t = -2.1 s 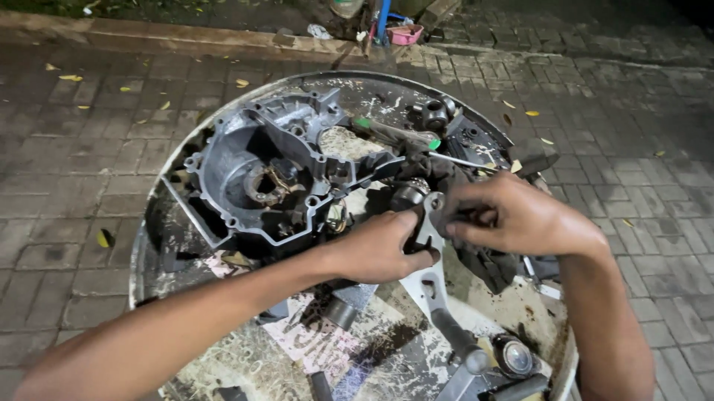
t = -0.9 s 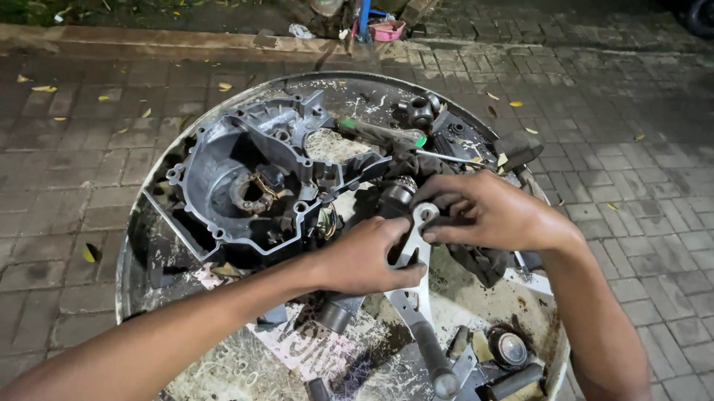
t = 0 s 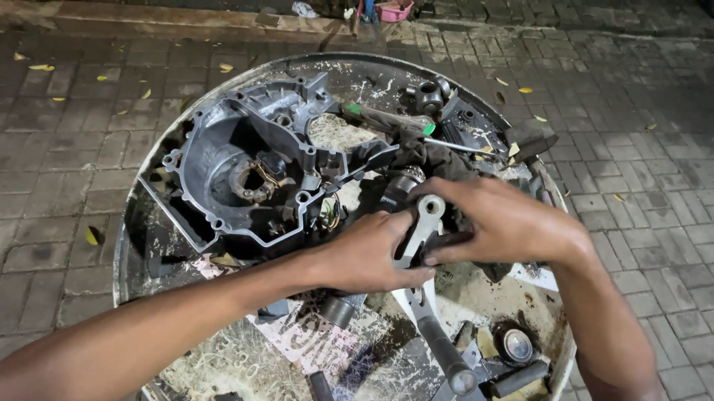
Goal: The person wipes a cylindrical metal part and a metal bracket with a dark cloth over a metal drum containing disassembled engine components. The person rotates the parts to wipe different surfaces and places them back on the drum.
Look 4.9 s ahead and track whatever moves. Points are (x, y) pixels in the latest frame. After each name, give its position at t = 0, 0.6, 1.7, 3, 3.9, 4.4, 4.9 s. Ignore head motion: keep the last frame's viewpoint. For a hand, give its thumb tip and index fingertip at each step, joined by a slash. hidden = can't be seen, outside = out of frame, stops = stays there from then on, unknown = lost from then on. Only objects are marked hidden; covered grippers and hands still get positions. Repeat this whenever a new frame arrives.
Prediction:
silver metal bracket with cylindrical peg: (417, 290) (419, 289) (427, 280) (425, 284) (430, 282) (429, 285) (430, 311)
small dark wiping cloth: (448, 236) (455, 222) (464, 202) (454, 197) (460, 170) (474, 128) (480, 146)
left hand: (436, 288)/(406, 262) (434, 286)/(409, 261) (460, 281)/(416, 266) (457, 270)/(422, 265) (456, 263)/(436, 245) (455, 265)/(427, 251) (460, 285)/(421, 264)
right hand: (429, 256)/(408, 207) (438, 246)/(411, 213) (446, 252)/(422, 189) (450, 201)/(448, 185) (460, 165)/(455, 159) (480, 123)/(482, 122) (471, 143)/(474, 141)

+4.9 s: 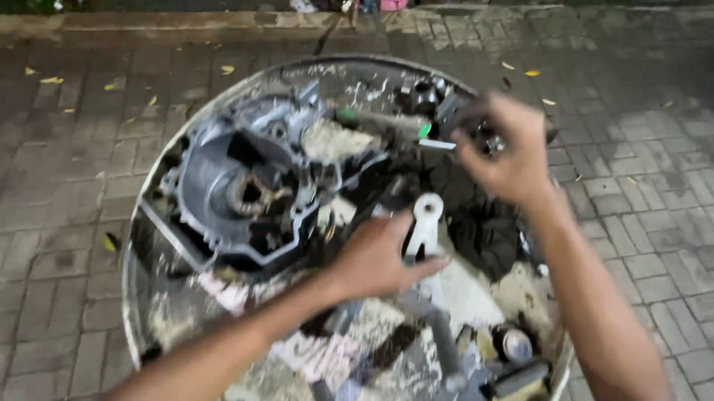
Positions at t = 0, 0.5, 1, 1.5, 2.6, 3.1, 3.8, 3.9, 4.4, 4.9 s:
silver metal bracket with cylindrical peg: (424, 287) (429, 332) (428, 229) (427, 251) (424, 252) stops
small dark wiping cloth: (463, 128) (468, 168) (476, 90) (452, 195) (444, 194) (436, 185) (443, 187) (443, 193) (440, 183) (436, 179)
left hand: (450, 261)/(415, 245) (452, 318)/(408, 297) (456, 217)/(416, 204) (444, 232)/(409, 225) (448, 236)/(413, 229) (437, 236)/(407, 221) (445, 230)/(413, 226) (443, 229)/(411, 224) (447, 230)/(414, 222) (448, 221)/(424, 216)
right hand: (453, 126)/(457, 123) (460, 162)/(458, 163) (460, 102)/(470, 70) (444, 193)/(439, 178) (428, 211)/(436, 205) (421, 203)/(433, 201) (425, 195)/(415, 168) (430, 199)/(418, 169) (422, 192)/(412, 172) (425, 193)/(418, 177)

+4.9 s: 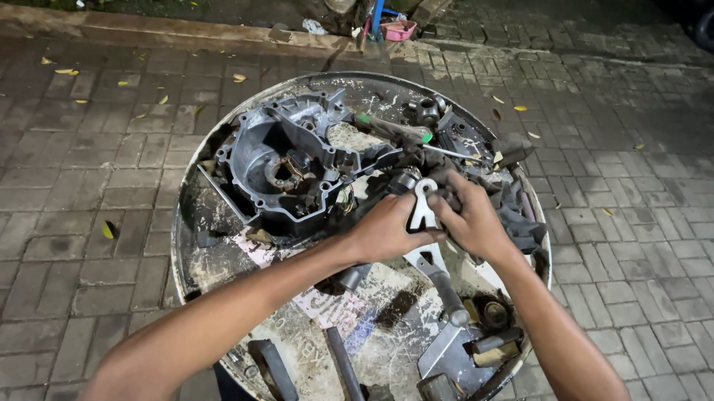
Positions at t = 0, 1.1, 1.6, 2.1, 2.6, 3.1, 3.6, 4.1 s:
small dark wiping cloth: (440, 195) (445, 203) (445, 209) (445, 206) (435, 212) (445, 195) (443, 194) (440, 207)
left hand: (449, 230)/(428, 225) (450, 236)/(426, 227) (449, 238)/(423, 231) (448, 238)/(425, 226) (456, 240)/(423, 235) (448, 237)/(415, 234) stops
right hand: (430, 206)/(424, 192) (431, 208)/(424, 183) (430, 215)/(425, 190) (432, 208)/(425, 188) (418, 226)/(426, 181) (433, 211)/(423, 187) (424, 208)/(421, 163) (417, 223)/(412, 169)

